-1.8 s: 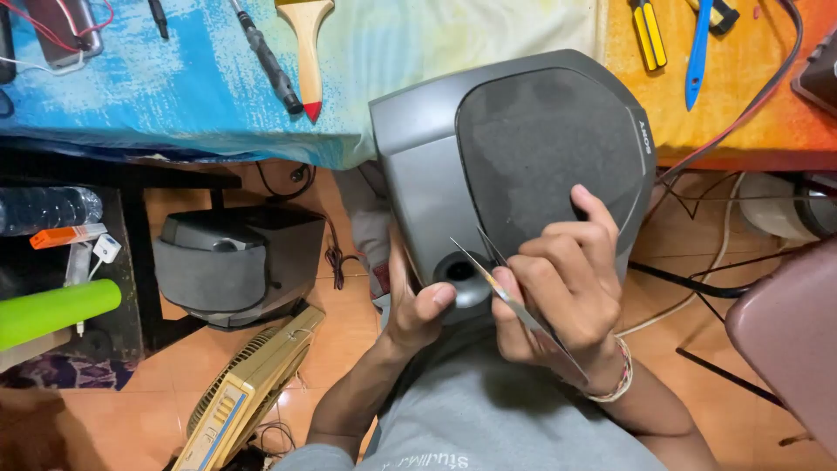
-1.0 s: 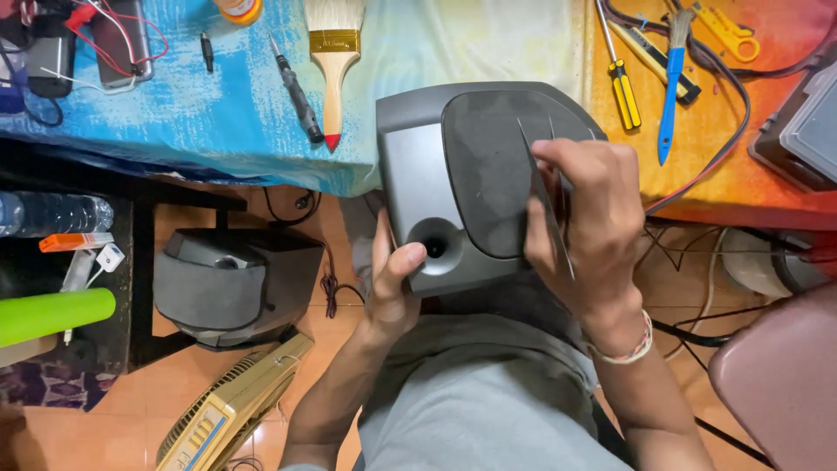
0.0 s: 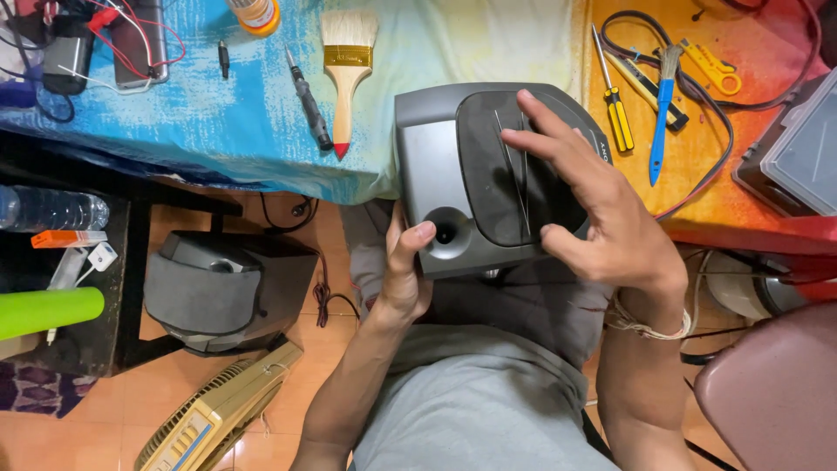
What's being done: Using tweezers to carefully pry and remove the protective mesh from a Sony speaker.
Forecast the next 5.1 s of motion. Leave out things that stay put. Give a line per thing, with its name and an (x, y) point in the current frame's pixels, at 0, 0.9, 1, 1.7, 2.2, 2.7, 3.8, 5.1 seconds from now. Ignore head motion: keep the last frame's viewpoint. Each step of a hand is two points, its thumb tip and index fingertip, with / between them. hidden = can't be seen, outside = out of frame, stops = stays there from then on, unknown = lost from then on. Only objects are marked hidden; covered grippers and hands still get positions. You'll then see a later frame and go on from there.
gray Sony speaker with mesh grille: (497, 178) (496, 182) (497, 179) (494, 176) (501, 181) (507, 185) (511, 193) (510, 191)
long metal tweezers: (518, 177) (518, 177) (518, 177) (518, 177) (525, 187) (538, 225) (515, 272) (512, 273)
left hand: (428, 228)/(426, 181) (428, 233)/(431, 193) (427, 230)/(429, 191) (425, 227)/(426, 184) (435, 227)/(427, 186) (431, 229)/(459, 211) (453, 248)/(447, 203) (454, 247)/(453, 207)

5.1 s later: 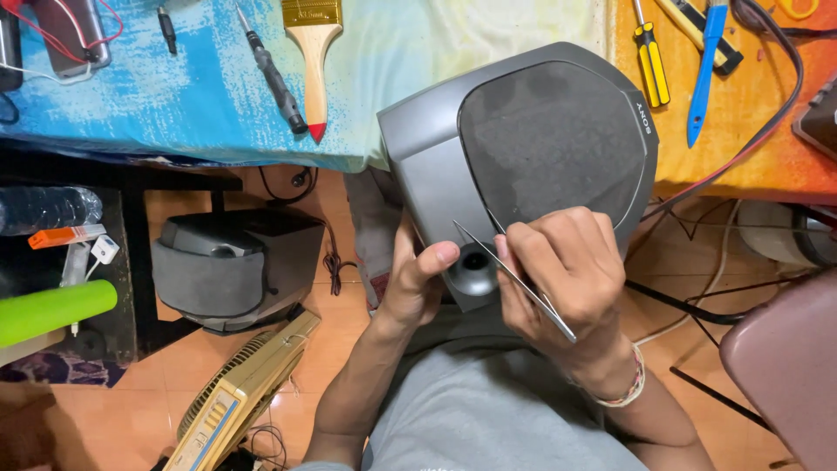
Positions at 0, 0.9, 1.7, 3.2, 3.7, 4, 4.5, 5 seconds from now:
long metal tweezers: (517, 280) (499, 279) (498, 273) (522, 282) (509, 280) (499, 257) (524, 286) (516, 242)
left hand: (451, 245)/(450, 190) (462, 257)/(447, 191) (466, 257)/(449, 185) (467, 256)/(448, 185) (466, 256)/(449, 185) (470, 259)/(451, 185) (470, 254)/(453, 181) (474, 262)/(455, 187)
right hand: (508, 237)/(512, 243) (493, 236)/(498, 242) (488, 226)/(492, 235) (500, 240)/(502, 254) (497, 237)/(500, 252) (484, 213)/(485, 227) (504, 243)/(509, 256) (490, 197)/(495, 212)

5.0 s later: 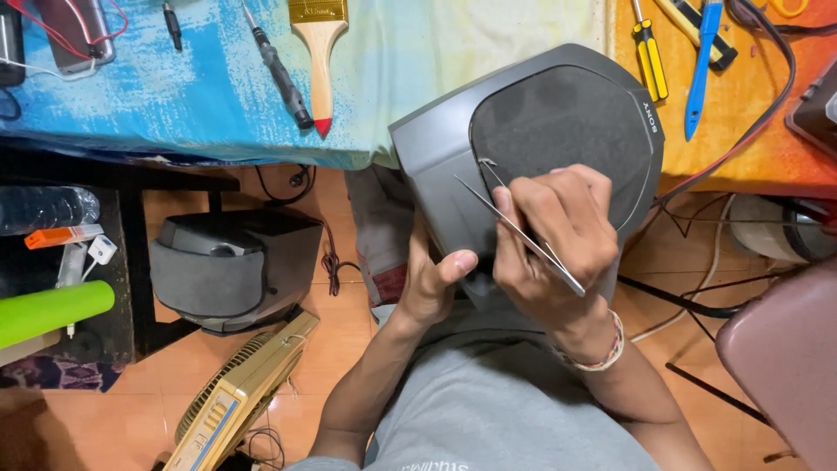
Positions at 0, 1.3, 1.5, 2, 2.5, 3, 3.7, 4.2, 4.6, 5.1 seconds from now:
gray Sony speaker with mesh grille: (526, 170) (527, 167) (528, 166) (527, 168) (526, 171) (533, 174) (535, 205) stops
long metal tweezers: (522, 234) (547, 290) (546, 292) (518, 265) (501, 228) (512, 265) (524, 293) (542, 298) (529, 294) (526, 293)
left hand: (484, 252)/(463, 180) (474, 237)/(459, 179) (475, 242)/(460, 181) (476, 248)/(458, 185) (478, 259)/(460, 188) (495, 274)/(469, 195) (481, 248)/(436, 185) (494, 270)/(436, 201) (500, 277)/(437, 202) (494, 266)/(437, 196)
right hand: (501, 188)/(505, 203) (531, 245)/(523, 265) (530, 244)/(521, 263) (508, 220)/(508, 240) (490, 182)/(493, 203) (502, 224)/(511, 241) (515, 243)/(519, 262) (525, 252)/(527, 269) (519, 245)/(526, 270) (512, 244)/(515, 268)

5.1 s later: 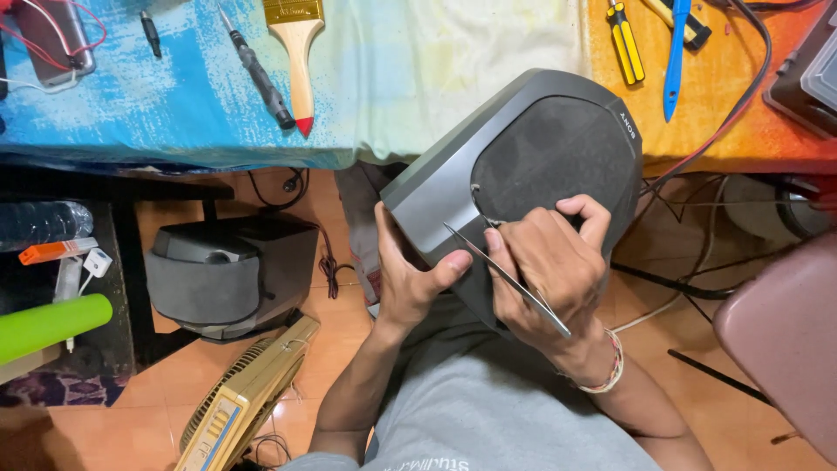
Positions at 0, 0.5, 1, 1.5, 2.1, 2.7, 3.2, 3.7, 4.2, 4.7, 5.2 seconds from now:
long metal tweezers: (510, 279) (526, 294) (515, 284) (519, 282) (510, 277) (519, 283) (511, 266) (525, 289) (514, 276) (514, 288) (516, 282)
left hand: (478, 255)/(420, 189) (464, 247)/(414, 189) (475, 257)/(419, 192) (475, 260)/(419, 195) (479, 257)/(422, 194) (479, 260)/(422, 195) (488, 266)/(425, 197) (491, 268)/(424, 197) (491, 273)/(424, 201) (497, 272)/(429, 200) (490, 274)/(423, 202)
right hand: (492, 231)/(498, 255) (509, 245)/(507, 265) (495, 236)/(505, 260) (499, 235)/(504, 257) (494, 227)/(499, 251) (495, 236)/(503, 258) (496, 215)/(500, 243) (503, 243)/(508, 266) (499, 230)/(503, 245) (500, 241)/(507, 263) (501, 238)/(502, 254)

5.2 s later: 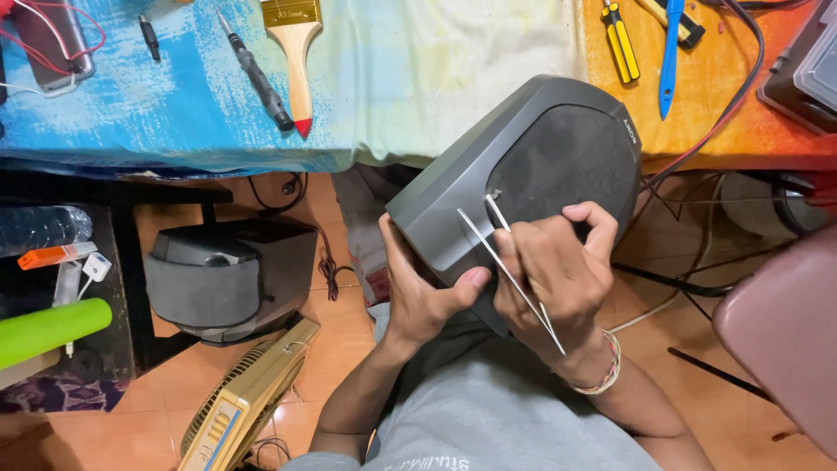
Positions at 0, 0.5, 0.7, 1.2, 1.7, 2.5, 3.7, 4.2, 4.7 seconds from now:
gray Sony speaker with mesh grille: (521, 198) (525, 205) (526, 205) (525, 205) (527, 208) stops
long metal tweezers: (514, 279) (533, 295) (525, 290) (514, 281) (532, 304) (527, 298) (562, 272) (525, 299) (545, 295)
left hand: (488, 271)/(421, 201) (496, 271)/(433, 204) (493, 269)/(433, 204) (492, 268)/(434, 202) (497, 278)/(433, 205) (504, 284)/(437, 208) stops
right hand: (498, 235)/(500, 251) (515, 247)/(515, 267) (510, 240)/(512, 265) (504, 232)/(503, 252) (513, 255)/(518, 273) (511, 248)/(516, 268) (563, 227)/(554, 235) (516, 247)/(519, 269) (532, 242)/(530, 263)

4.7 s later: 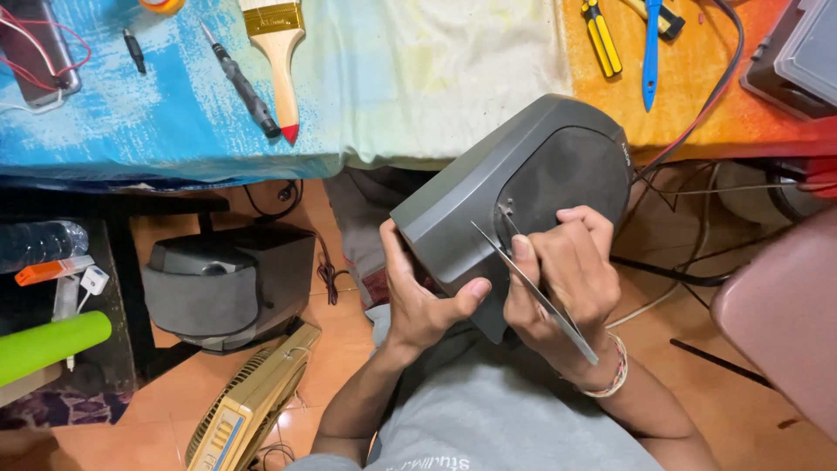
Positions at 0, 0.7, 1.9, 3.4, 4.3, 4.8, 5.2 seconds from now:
gray Sony speaker with mesh grille: (517, 211) (515, 204) (513, 199) (487, 180) (487, 181) stops
long metal tweezers: (536, 290) (518, 299) (560, 320) (496, 273) (469, 268) (455, 329) (417, 326)
left hand: (496, 284)/(430, 212) (470, 259)/(422, 197) (426, 221)/(413, 172) (392, 211)/(381, 164) (380, 204)/(381, 165) (377, 199)/(390, 175) (358, 197)/(377, 212)
right hand: (521, 239)/(521, 260) (500, 253)/(516, 279) (534, 275)/(567, 314) (473, 235)/(457, 201) (439, 231)/(430, 194) (432, 298)/(418, 240) (382, 296)/(380, 232)

